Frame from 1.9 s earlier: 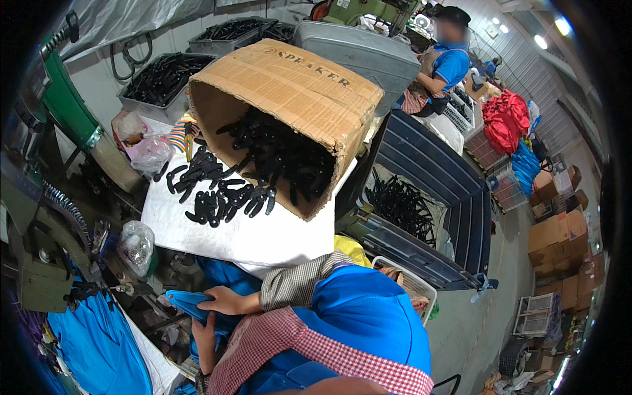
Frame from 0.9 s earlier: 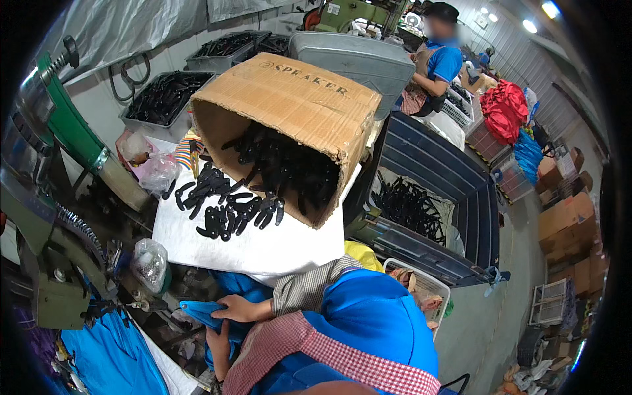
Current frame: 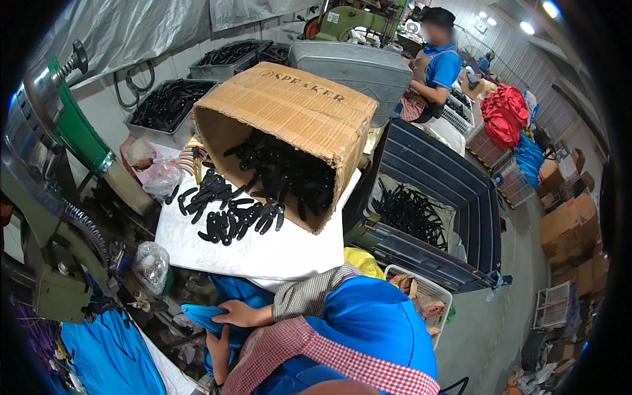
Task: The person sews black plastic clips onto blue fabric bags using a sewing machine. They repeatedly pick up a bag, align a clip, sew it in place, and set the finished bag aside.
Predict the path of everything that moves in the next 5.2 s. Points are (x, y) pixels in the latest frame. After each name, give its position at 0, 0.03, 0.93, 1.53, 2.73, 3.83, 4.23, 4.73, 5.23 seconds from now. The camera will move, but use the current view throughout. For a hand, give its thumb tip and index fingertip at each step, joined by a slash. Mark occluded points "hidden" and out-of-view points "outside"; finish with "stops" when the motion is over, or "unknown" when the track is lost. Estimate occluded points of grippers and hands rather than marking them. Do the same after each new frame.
blue fabric bag: (208, 319) (209, 318) (190, 306) (178, 317) (162, 316) (168, 314) (162, 315) (163, 322) (164, 322)
black hinged plastic clip: hidden hidden hidden hidden hidden (226, 226) (170, 284) (157, 300) (166, 297)
left hand: (226, 326)/(212, 319) (226, 326)/(213, 319) (189, 306)/(187, 299) (168, 307)/(166, 297) (141, 304)/(141, 299) (147, 311)/(152, 306) stops
right hand: (214, 319)/(219, 314) (214, 320)/(220, 314) (177, 297)/(177, 288) (156, 297)/(156, 293) (133, 290)/(130, 281) (217, 215)/(220, 214) (164, 274)/(165, 276) (151, 291)/(158, 294) (160, 283)/(172, 287)

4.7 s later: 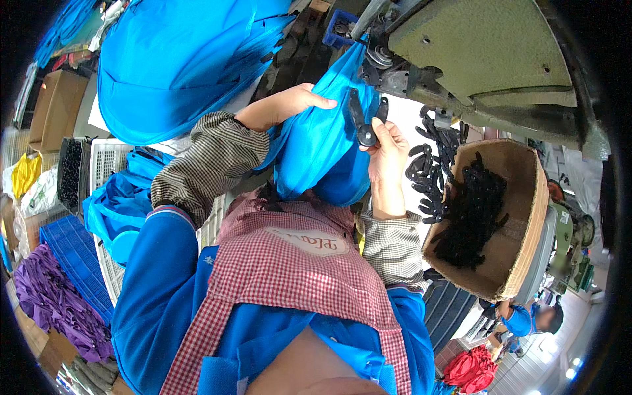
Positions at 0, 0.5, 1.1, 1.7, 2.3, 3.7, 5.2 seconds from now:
blue fabric bag: (324, 133) (322, 133) (321, 126) (318, 124) (329, 127) (297, 119) hidden
blue fabric bag: (183, 59) (183, 59) (183, 59) (183, 59) (183, 59) (183, 59) (170, 177)
black hinged plastic clip: (366, 131) (355, 130) (334, 156) (308, 156) (330, 133) (291, 139) hidden
left hand: (337, 105)/(341, 107) (334, 105)/(337, 107) (319, 114)/(330, 107) (326, 100)/(335, 99) (351, 94)/(354, 87) (279, 110)/(280, 94) (49, 336)/(36, 323)
right hand: (377, 122)/(376, 133) (374, 121)/(374, 139) (361, 95)/(363, 96) (362, 124)/(353, 124) (362, 118)/(355, 122) (372, 97)/(372, 92) (352, 119)/(351, 124)

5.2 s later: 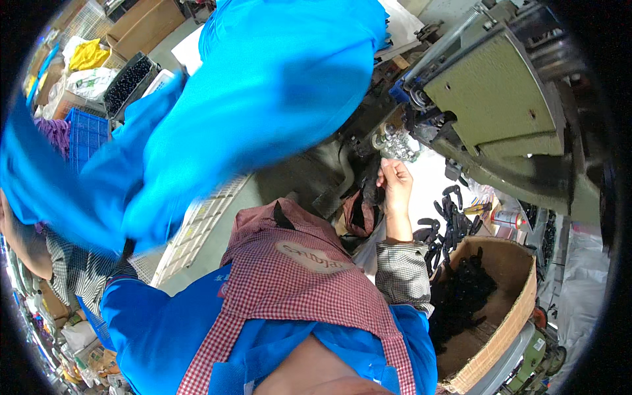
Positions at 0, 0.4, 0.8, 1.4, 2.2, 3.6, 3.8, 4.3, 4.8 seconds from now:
blue fabric bag: (217, 128) (297, 196) (380, 185) (365, 175) (372, 166) (357, 167) (362, 168) (365, 170) (342, 162)
black hinged plastic clip: hidden hidden hidden hidden (423, 236) (371, 158) (366, 160) (337, 189) (312, 187)
left hand: (35, 161)/(33, 145) (296, 167)/(292, 155) (370, 192)/(368, 180) (387, 156)/(382, 159) (372, 147)/(373, 150) (377, 143)/(382, 153) (379, 144)/(381, 154) (362, 182)/(366, 182) (340, 178)/(346, 168)
right hand: (384, 160)/(382, 165) (334, 215)/(343, 184) (393, 180)/(401, 170) (401, 144)/(407, 136) (428, 232)/(431, 222) (365, 176)/(379, 154) (410, 173)/(416, 170) (399, 150)/(394, 148) (411, 143)/(411, 142)

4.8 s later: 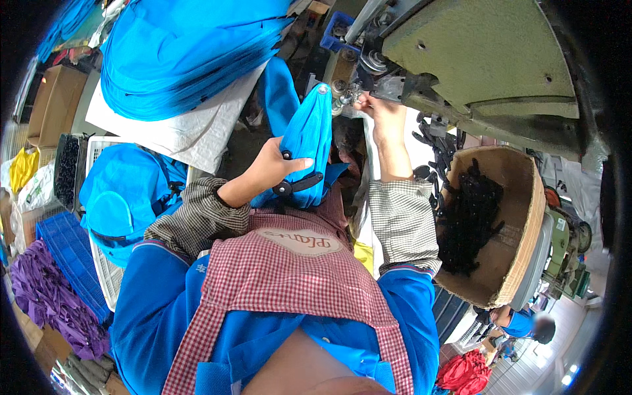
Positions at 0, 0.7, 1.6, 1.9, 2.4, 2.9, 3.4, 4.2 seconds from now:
blue fabric bag: (306, 153) (305, 144) (328, 131) (323, 133) (331, 139) (314, 130) (301, 141) (260, 166)
black hinged plastic clip: (286, 186) (287, 168) (316, 127) (328, 129) (328, 128) (301, 165) (294, 177) (221, 168)
left hand: (310, 164)/(311, 148) (319, 131)/(319, 123) (349, 93)/(351, 92) (344, 92)/(346, 96) (336, 120)/(340, 120) (311, 156)/(310, 133) (302, 169)/(296, 143) (204, 165)/(220, 151)
right hand: (368, 92)/(367, 90) (350, 112)/(348, 108) (379, 113)/(377, 111) (351, 114)/(344, 131) (378, 102)/(378, 107) (361, 97)/(366, 91) (353, 97)/(359, 93) (367, 111)/(357, 109)

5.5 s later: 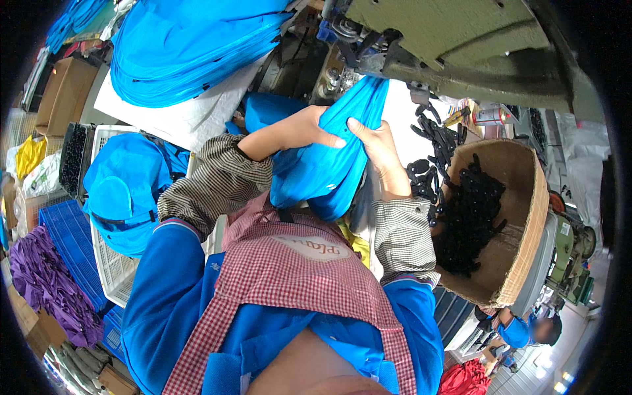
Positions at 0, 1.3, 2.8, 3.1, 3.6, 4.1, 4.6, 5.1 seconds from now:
blue fabric bag: (326, 153) (317, 126) (314, 123) (317, 127) (309, 114) (307, 112) (318, 107) (318, 115)
black hinged plastic clip: hidden hidden (336, 122) (343, 120) (289, 148) (290, 138) (308, 127) (314, 123)
left hand: (343, 146)/(352, 126) (331, 92)/(336, 96) (319, 94)/(324, 98) (318, 94)/(324, 97) (305, 105)/(318, 99) (314, 95)/(322, 90) (334, 85)/(340, 80) (335, 79)/(339, 81)
right hand: (350, 121)/(347, 116) (346, 81)/(344, 78) (366, 119)/(367, 107) (358, 94)/(361, 90) (361, 86)/(374, 80) (351, 84)/(350, 84) (340, 120)/(335, 119) (341, 112)/(329, 111)

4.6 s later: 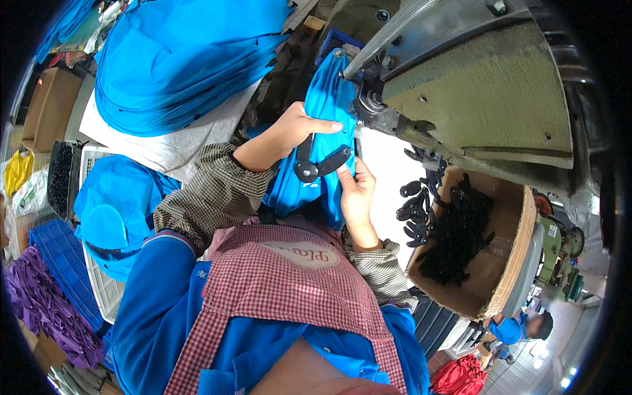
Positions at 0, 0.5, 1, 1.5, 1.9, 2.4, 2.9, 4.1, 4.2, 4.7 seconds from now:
blue fabric bag: (318, 143) (317, 149) (317, 146) (322, 156) (252, 131) (113, 256) (125, 223) stops
blue fabric bag: (186, 59) (186, 59) (186, 59) (186, 59) (186, 59) (186, 59) (181, 54) (344, 181) (343, 183) (329, 175)
black hinged plastic clip: (309, 168) (314, 161) (332, 158) (323, 150) (229, 173) (137, 282) hidden hidden hidden hidden
left hand: (337, 126)/(342, 117) (337, 116)/(340, 116) (331, 112)/(333, 109) (324, 128)/(327, 119) (222, 148)/(221, 132) (126, 274)/(107, 259) (216, 72)/(215, 69) (332, 193)/(326, 184) (339, 189)/(334, 181) (343, 128)/(347, 130)
right hand: (341, 160)/(336, 158) (342, 150)/(329, 148) (344, 142)/(341, 162) (355, 120)/(357, 118) (360, 117)/(361, 114) (357, 107)/(358, 111) (353, 113)/(353, 113) (355, 172)/(367, 156) (360, 167)/(368, 152) (351, 111)/(359, 96)

